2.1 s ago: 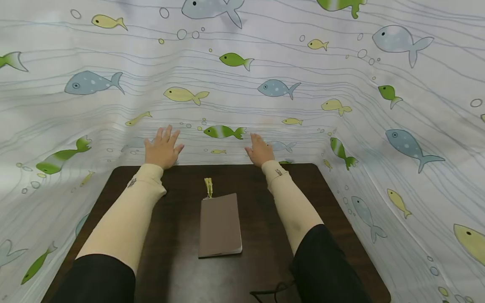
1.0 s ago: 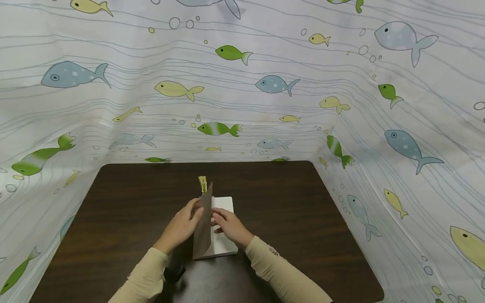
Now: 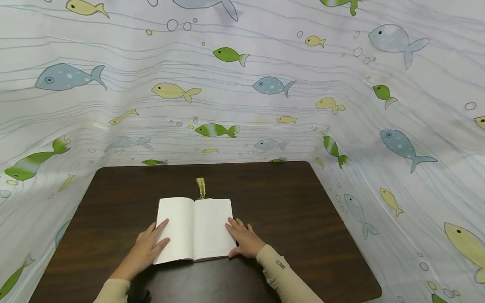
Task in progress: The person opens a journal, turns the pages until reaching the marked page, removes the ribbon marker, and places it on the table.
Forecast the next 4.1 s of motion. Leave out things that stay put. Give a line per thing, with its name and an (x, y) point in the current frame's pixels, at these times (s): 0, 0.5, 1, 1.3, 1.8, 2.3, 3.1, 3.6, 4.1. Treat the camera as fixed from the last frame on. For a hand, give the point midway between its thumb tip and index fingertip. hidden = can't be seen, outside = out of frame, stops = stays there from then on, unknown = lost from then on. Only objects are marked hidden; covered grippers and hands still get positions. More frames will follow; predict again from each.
left hand: (163, 232) (162, 232) (158, 227) (154, 226) (156, 230) (159, 230) (159, 232) (155, 227) (157, 232)
right hand: (222, 242) (220, 235) (198, 228) (172, 249) (183, 245) (220, 239) (220, 222) (185, 239) (176, 255)

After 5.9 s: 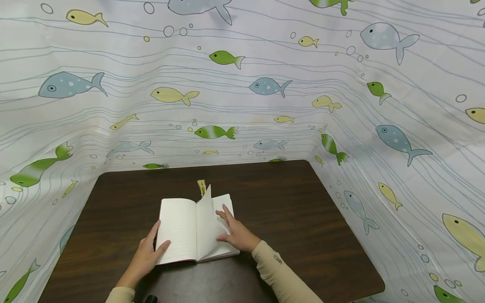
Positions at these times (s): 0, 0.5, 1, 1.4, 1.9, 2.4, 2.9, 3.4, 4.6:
right hand: (214, 223) (185, 251) (183, 254) (206, 245) (223, 242) (221, 240) (218, 230) (192, 240) (193, 236)

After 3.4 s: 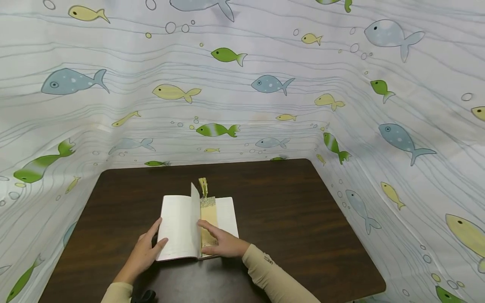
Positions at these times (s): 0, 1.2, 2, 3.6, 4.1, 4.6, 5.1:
cream bookmark with yellow tassel: (209, 223) (207, 224) (206, 226) (305, 206) stops
right hand: (193, 238) (194, 234) (204, 223) (304, 202) (229, 230) (224, 230) (195, 235)

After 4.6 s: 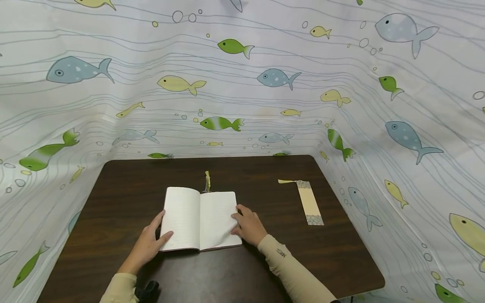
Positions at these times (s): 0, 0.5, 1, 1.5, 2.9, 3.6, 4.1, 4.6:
right hand: (226, 224) (198, 228) (181, 242) (208, 232) (210, 219) (184, 242) (200, 232) (228, 229)

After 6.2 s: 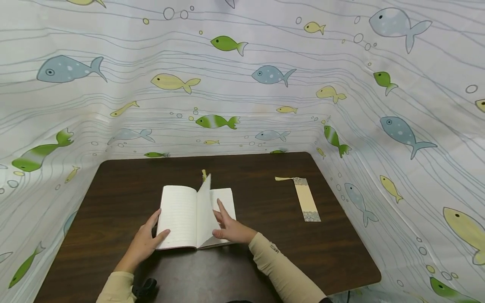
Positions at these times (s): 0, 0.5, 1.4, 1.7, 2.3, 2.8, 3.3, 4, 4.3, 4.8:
right hand: (208, 216) (184, 245) (217, 228) (224, 227) (223, 225) (220, 215) (199, 224) (186, 243) (201, 237) (225, 228)

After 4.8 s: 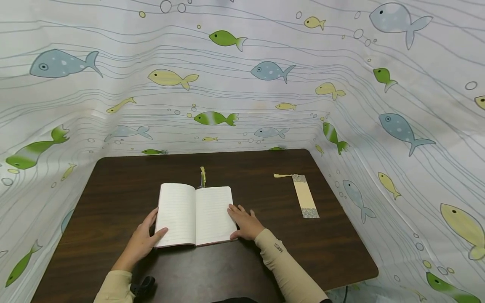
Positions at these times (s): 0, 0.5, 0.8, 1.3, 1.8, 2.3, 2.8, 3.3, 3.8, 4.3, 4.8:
right hand: (224, 226) (222, 222) (221, 216) (206, 211) (181, 246) (202, 231) (220, 227) (220, 223) (213, 213) (186, 233) (185, 237)

